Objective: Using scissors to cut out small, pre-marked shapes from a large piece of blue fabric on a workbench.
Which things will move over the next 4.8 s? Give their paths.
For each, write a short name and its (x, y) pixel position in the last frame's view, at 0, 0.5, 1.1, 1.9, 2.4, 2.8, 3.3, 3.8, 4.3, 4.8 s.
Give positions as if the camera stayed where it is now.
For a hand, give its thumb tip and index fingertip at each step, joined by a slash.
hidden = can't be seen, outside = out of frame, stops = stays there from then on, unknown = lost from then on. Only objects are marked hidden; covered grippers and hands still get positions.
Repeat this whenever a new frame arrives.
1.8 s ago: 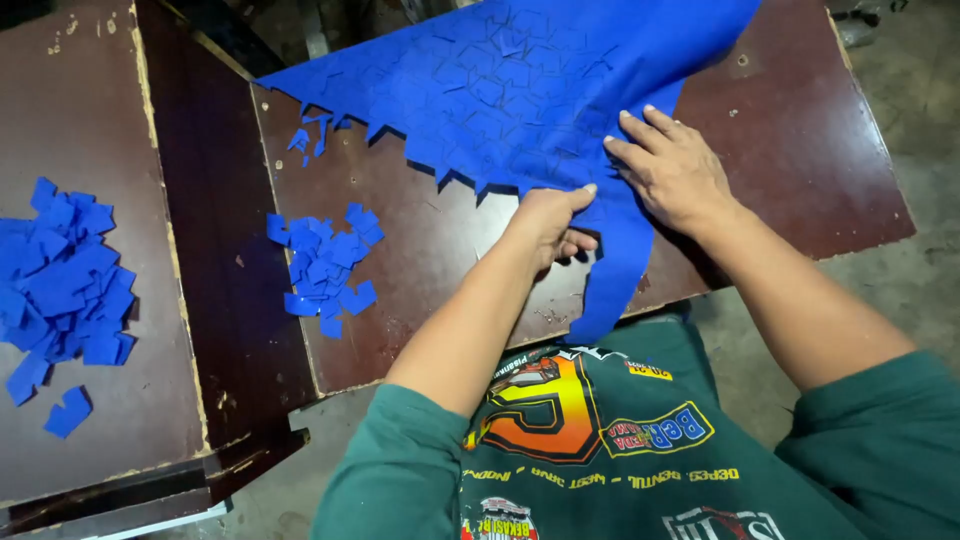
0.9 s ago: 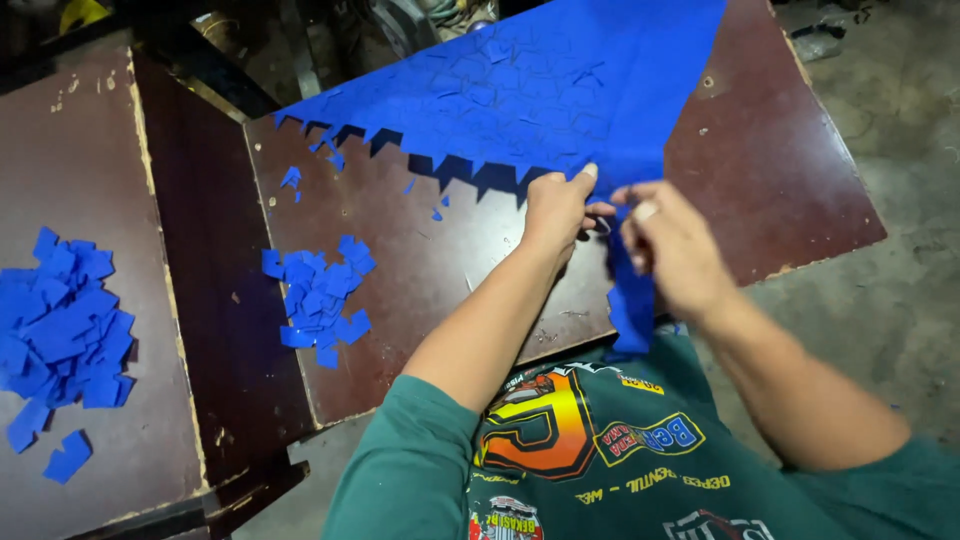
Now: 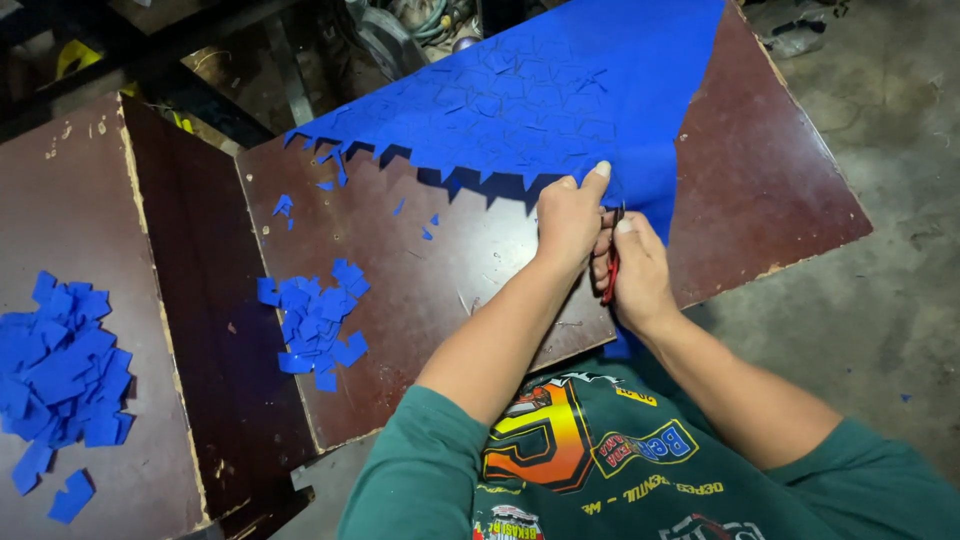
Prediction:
large blue fabric sheet: (555, 98) (567, 97) (578, 100) (582, 104) (576, 100) (577, 105) (570, 108) stops
red-handled scissors: (612, 261) (625, 249) (618, 250) (637, 206) (625, 264) (628, 256) (620, 240) (619, 235) stops
left hand: (608, 171)/(601, 203) (617, 183)/(600, 207) (612, 176)/(612, 197) (619, 177)/(615, 203) (609, 177)/(600, 195) (591, 193)/(589, 211) (595, 201)/(590, 220) stops
right hand: (623, 219)/(601, 221) (635, 213)/(609, 240) (632, 212)/(610, 215) (635, 204)/(622, 222) (622, 227)/(608, 264) (620, 228)/(601, 236) stops

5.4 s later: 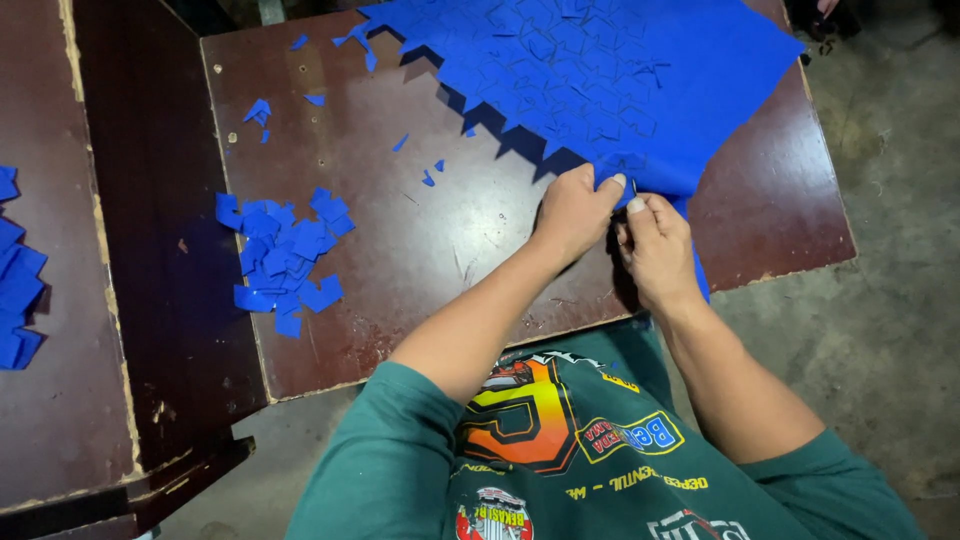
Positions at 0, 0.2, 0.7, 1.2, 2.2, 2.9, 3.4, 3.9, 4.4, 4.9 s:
large blue fabric sheet: (612, 75) (613, 76) (613, 77) (618, 79) (603, 108) (583, 128) (580, 136) (576, 118) (570, 121) (564, 121)
red-handled scissors: (633, 212) (633, 213) (632, 212) (632, 213) (615, 180) (513, 272) (505, 270) (506, 259) (494, 251) (491, 246)
left hand: (614, 183)/(602, 205) (617, 184)/(603, 207) (613, 185)/(604, 206) (619, 189)/(607, 206) (516, 222)/(516, 208) (471, 219)/(480, 223) (464, 226)/(466, 228) (462, 204)/(463, 203) stops
right hand: (634, 203)/(617, 213) (635, 203)/(617, 215) (635, 204)/(617, 213) (635, 203)/(618, 212) (622, 171)/(602, 176) (507, 247)/(500, 268) (494, 248)/(489, 267) (489, 236)/(484, 251) (483, 228)/(474, 244) (485, 227)/(475, 244)

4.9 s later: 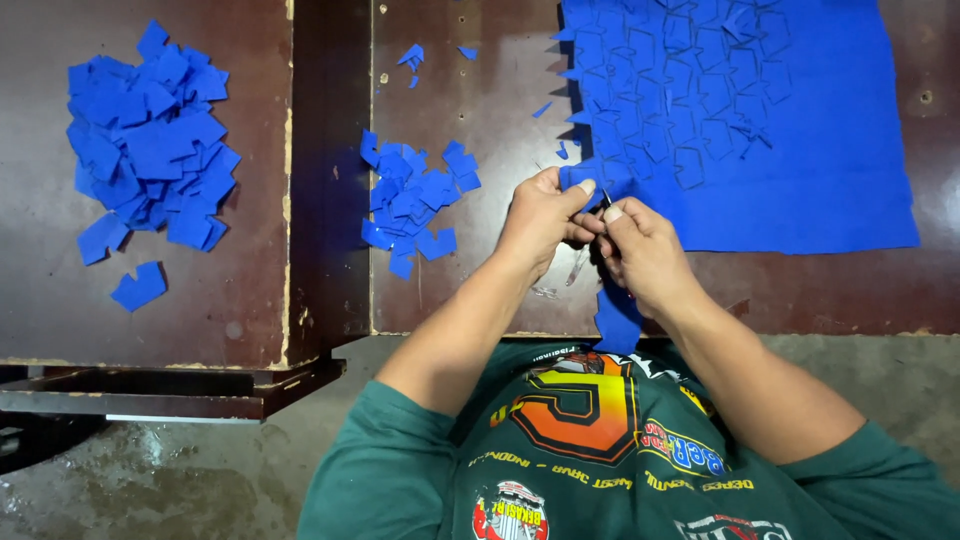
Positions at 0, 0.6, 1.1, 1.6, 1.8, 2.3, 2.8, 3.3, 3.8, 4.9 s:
large blue fabric sheet: (735, 114) (734, 114) (732, 115) (727, 115) (728, 115) (720, 113) (720, 114) (720, 114) (715, 115) (696, 106)
red-handled scissors: (614, 233) (612, 232) (611, 231) (612, 239) (617, 244) (608, 234) (605, 231) (605, 229) (601, 231) (589, 222)
left hand: (591, 182)/(590, 187) (584, 179)/(588, 183) (585, 186)/(591, 190) (583, 186)/(588, 190) (582, 188)/(588, 192) (579, 188)/(586, 193) (580, 188)/(585, 192) (573, 186)/(578, 193) (570, 186)/(573, 192) (555, 181)/(562, 190)
right hand: (612, 212)/(596, 226) (610, 212)/(595, 224) (609, 206)/(593, 222) (608, 208)/(592, 224) (602, 207)/(592, 226) (603, 206)/(588, 221) (600, 205)/(586, 219) (599, 207)/(584, 221) (593, 201)/(580, 222) (580, 195)/(571, 213)

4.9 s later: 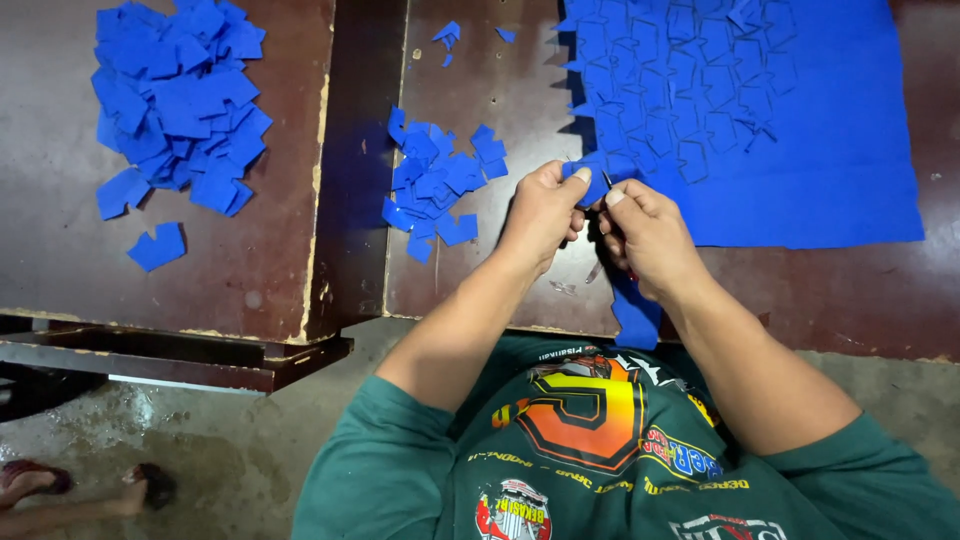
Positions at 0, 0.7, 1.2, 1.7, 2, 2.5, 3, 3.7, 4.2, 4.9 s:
large blue fabric sheet: (741, 111) (738, 112) (737, 110) (749, 110) (800, 150) (834, 182) (868, 182) (839, 189) (838, 178) (834, 194)
red-handled scissors: (617, 220) (613, 215) (618, 227) (681, 154) (695, 150) (722, 142) (836, 134) (667, 189) (671, 177) (676, 165)
left hand: (585, 175)/(591, 186) (582, 178)/(588, 189) (582, 179)/(585, 190) (588, 180)/(581, 189) (606, 151)/(599, 172) (657, 185)/(646, 184) (657, 129)/(650, 128) (624, 120)/(623, 118) (635, 118)/(632, 121) (624, 112)/(621, 115)
right hand: (610, 193)/(599, 210) (609, 186)/(601, 208) (608, 195)/(598, 223) (683, 144)/(676, 113) (712, 184)/(720, 143) (721, 142)/(705, 123) (832, 122)/(825, 100) (666, 148)/(638, 141) (705, 139)/(693, 125) (672, 119)/(652, 116)

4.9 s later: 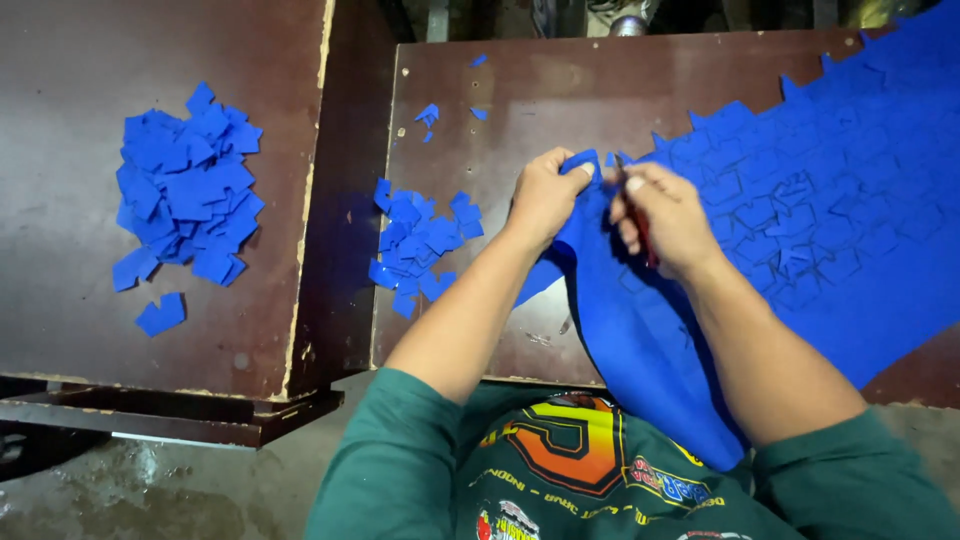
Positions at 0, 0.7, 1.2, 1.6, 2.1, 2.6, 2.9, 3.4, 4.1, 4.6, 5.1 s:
large blue fabric sheet: (787, 243) (772, 237) (775, 240) (773, 243) stops
red-handled scissors: (638, 220) (616, 229) (611, 225) (615, 237) (617, 239) (618, 242) (620, 240) (612, 225) stops
right hand: (630, 180)/(613, 178) (607, 196)/(593, 208) stops

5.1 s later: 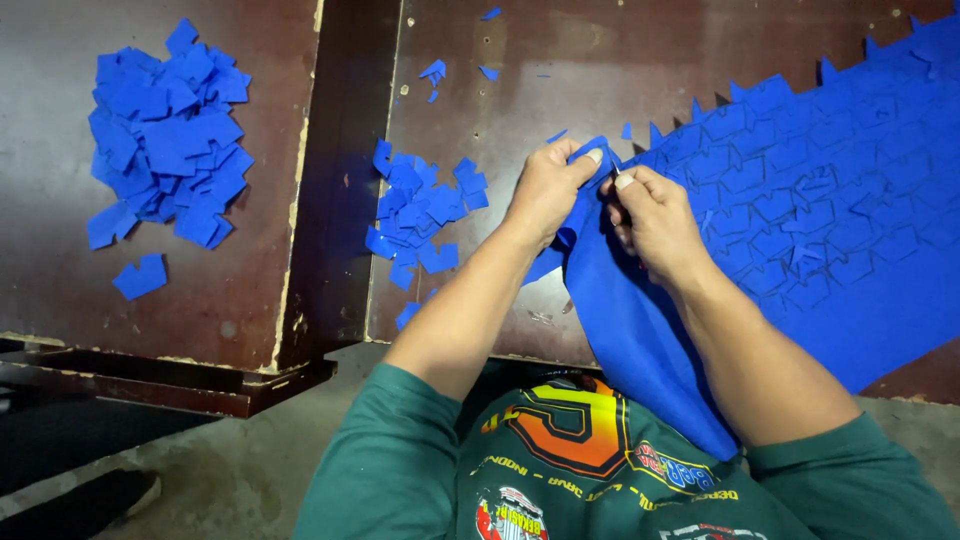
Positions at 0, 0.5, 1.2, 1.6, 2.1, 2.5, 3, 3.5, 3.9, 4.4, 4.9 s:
red-handled scissors: (622, 199) (622, 201) (632, 219) (630, 213) (629, 205) (629, 205) (627, 202) (624, 199) stops
left hand: (597, 159)/(597, 168) (596, 157)/(594, 169) (595, 158)/(598, 159) (591, 161)/(596, 147) (590, 162)/(597, 148) (592, 162)/(597, 148) (593, 162)/(597, 150) (595, 166)/(598, 152) (590, 158)/(594, 157) (591, 157)/(597, 163) (591, 158)/(597, 167)

